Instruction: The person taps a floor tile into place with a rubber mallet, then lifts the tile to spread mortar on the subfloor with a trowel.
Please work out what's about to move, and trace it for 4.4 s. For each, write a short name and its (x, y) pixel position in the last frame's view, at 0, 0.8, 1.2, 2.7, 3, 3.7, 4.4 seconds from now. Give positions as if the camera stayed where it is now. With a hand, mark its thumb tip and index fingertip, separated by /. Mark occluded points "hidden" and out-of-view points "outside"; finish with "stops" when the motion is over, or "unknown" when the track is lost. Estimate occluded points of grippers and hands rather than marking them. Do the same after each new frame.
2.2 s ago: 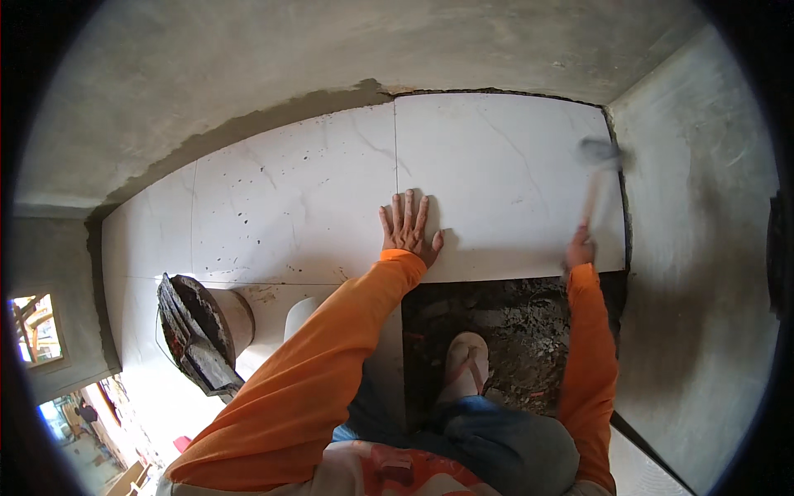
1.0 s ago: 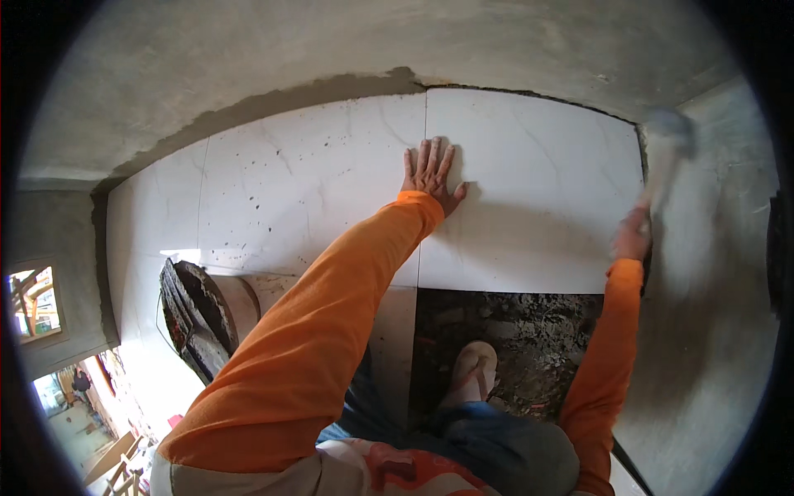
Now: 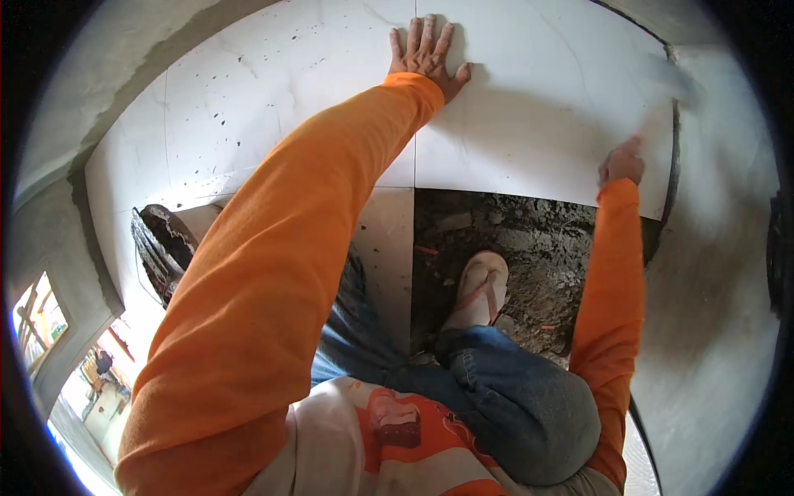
rubber mallet with wooden handle: (661, 94) (751, 170) (657, 88) (693, 92) (656, 65) (656, 79) (670, 88)
left hand: (466, 66)/(446, 25) (447, 116)/(438, 73) (444, 125)/(437, 79) unknown
right hand: (643, 130)/(626, 136) (685, 155)/(661, 149) (641, 135)/(630, 153) (649, 147)/(639, 144) (622, 131)/(606, 143) (643, 139)/(641, 155) (666, 152)/(654, 163)

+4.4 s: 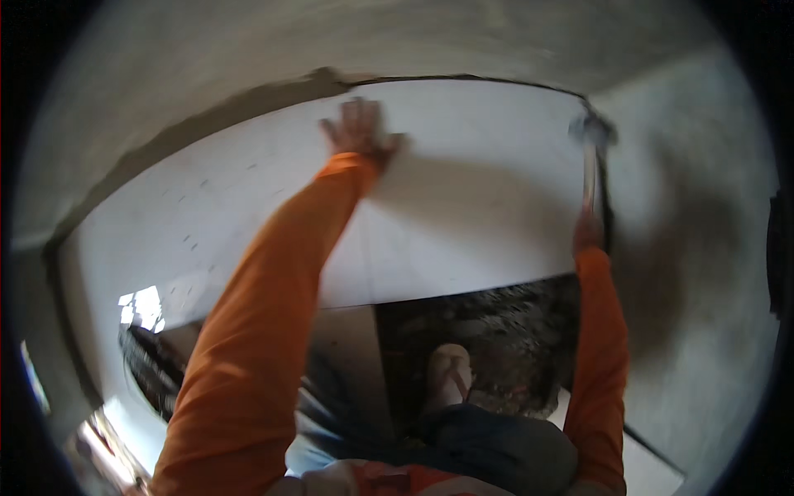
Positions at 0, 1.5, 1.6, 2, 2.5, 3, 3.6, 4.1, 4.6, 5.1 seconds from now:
rubber mallet with wooden handle: (592, 140) (624, 133) (637, 130) (595, 152) (605, 157) (613, 183) (710, 271) (729, 295) (593, 170) (658, 174)
left hand: (396, 138)/(372, 103) (383, 136)/(363, 102) (383, 136)/(363, 102) (383, 135)/(362, 101) (383, 131)/(363, 98) (377, 131)/(359, 100) (505, 302)/(497, 296) (509, 310)/(509, 302) (503, 268)/(501, 236) (517, 169)/(512, 131)
right hand: (596, 203)/(588, 215) (608, 193)/(591, 202) (602, 194)/(582, 205) (609, 196)/(605, 203) (606, 204)/(599, 216) (603, 226)/(593, 250) (658, 318)/(630, 325) (677, 331)/(644, 334) (601, 220)/(596, 230) (616, 224)/(601, 224)

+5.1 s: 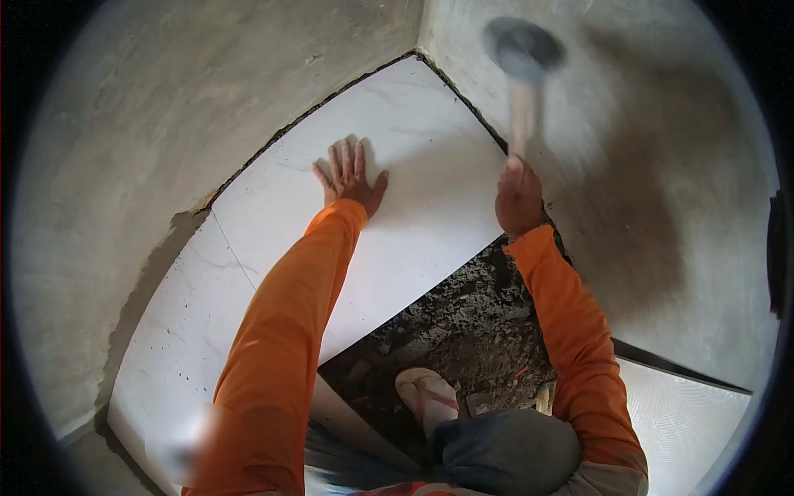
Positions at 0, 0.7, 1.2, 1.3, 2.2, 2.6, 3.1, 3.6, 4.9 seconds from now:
rubber mallet with wooden handle: (525, 69) (585, 320) (609, 247) (634, 239) (479, 42) (544, 30) (495, 32) (453, 55) (376, 108)
left hand: (383, 173)/(357, 142) (441, 84)/(421, 60) (556, 312)/(563, 287) (521, 391)/(529, 371) (299, 252)/(272, 227) (286, 259)/(251, 243) (290, 268)/(256, 251) (291, 268)/(255, 251) unknown
right hand: (506, 161)/(500, 167) (565, 365)/(561, 377) (585, 319)/(558, 339) (589, 317)/(565, 326) (491, 143)/(493, 154) (500, 136)/(489, 145) (498, 140)/(478, 162) (463, 155)/(450, 180) (417, 199)/(418, 227)

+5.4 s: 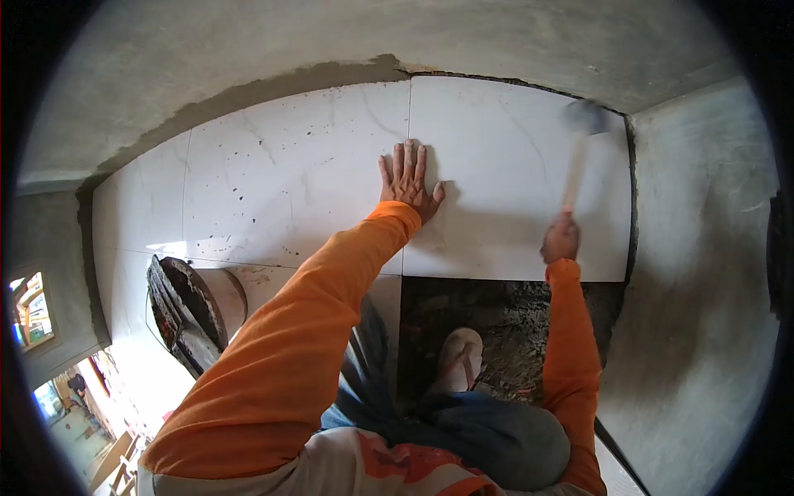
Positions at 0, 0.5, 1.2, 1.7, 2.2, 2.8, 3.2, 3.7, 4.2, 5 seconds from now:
rubber mallet with wooden handle: (583, 129) (708, 167) (619, 169) (600, 164) (585, 150) (639, 162) (646, 205) (673, 207) (693, 202) (695, 210)
left hand: (437, 184)/(419, 147) (469, 147)/(444, 112) (469, 136)/(444, 106) (473, 134)/(445, 101) unknown
right hand: (579, 211)/(559, 226) (628, 224)/(609, 222) (585, 180)/(572, 197) (574, 180)/(571, 197) (579, 193)/(577, 206) (600, 214)/(596, 230) (585, 216)/(582, 237) (586, 219)/(577, 222) (596, 211)/(590, 214) (617, 202)/(607, 201)

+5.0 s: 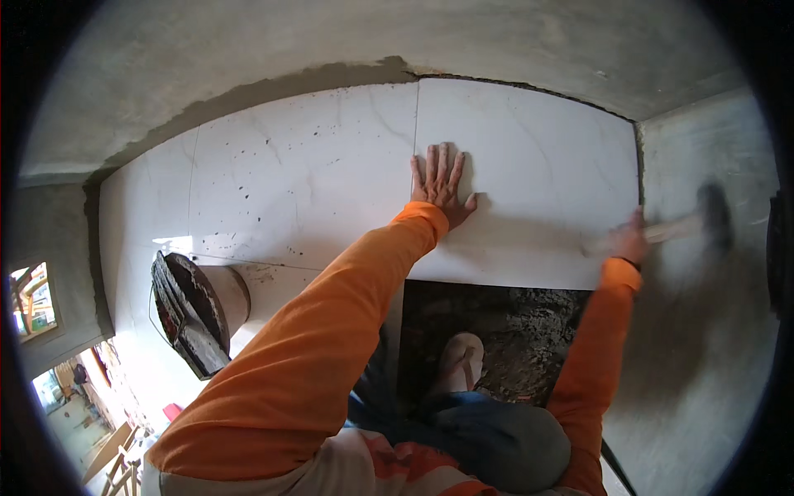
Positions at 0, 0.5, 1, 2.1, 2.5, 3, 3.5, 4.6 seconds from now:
rubber mallet with wooden handle: (702, 221) (702, 214) (676, 173) (677, 126) (696, 197) (684, 179) (681, 115) (640, 158)
right hand: (624, 210)/(614, 209) (618, 211)/(605, 229) (588, 210)/(580, 220) (618, 193)/(619, 204) (619, 211)/(615, 221) (612, 216)/(607, 222) (623, 182)/(622, 192) (597, 233)/(600, 239)

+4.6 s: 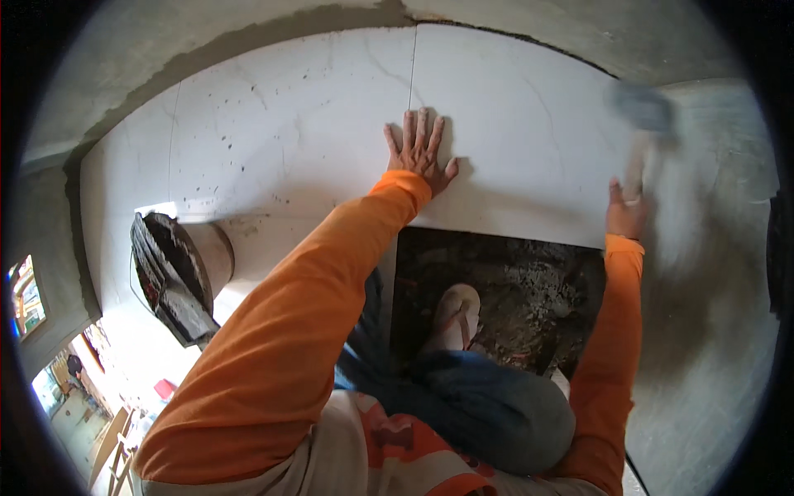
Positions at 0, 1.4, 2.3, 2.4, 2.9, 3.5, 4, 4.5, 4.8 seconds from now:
rubber mallet with wooden handle: (641, 123) (654, 178) (695, 279) (613, 200) (636, 157) (585, 205) (590, 280) (504, 347) (493, 345)
right hand: (595, 191)/(598, 197) (600, 197)/(609, 208) (631, 236)/(626, 249) (601, 233)/(604, 238) (604, 188)/(610, 197) (542, 257)/(539, 267) (543, 305)/(533, 321) (474, 370)/(471, 377) (456, 372)/(462, 376)

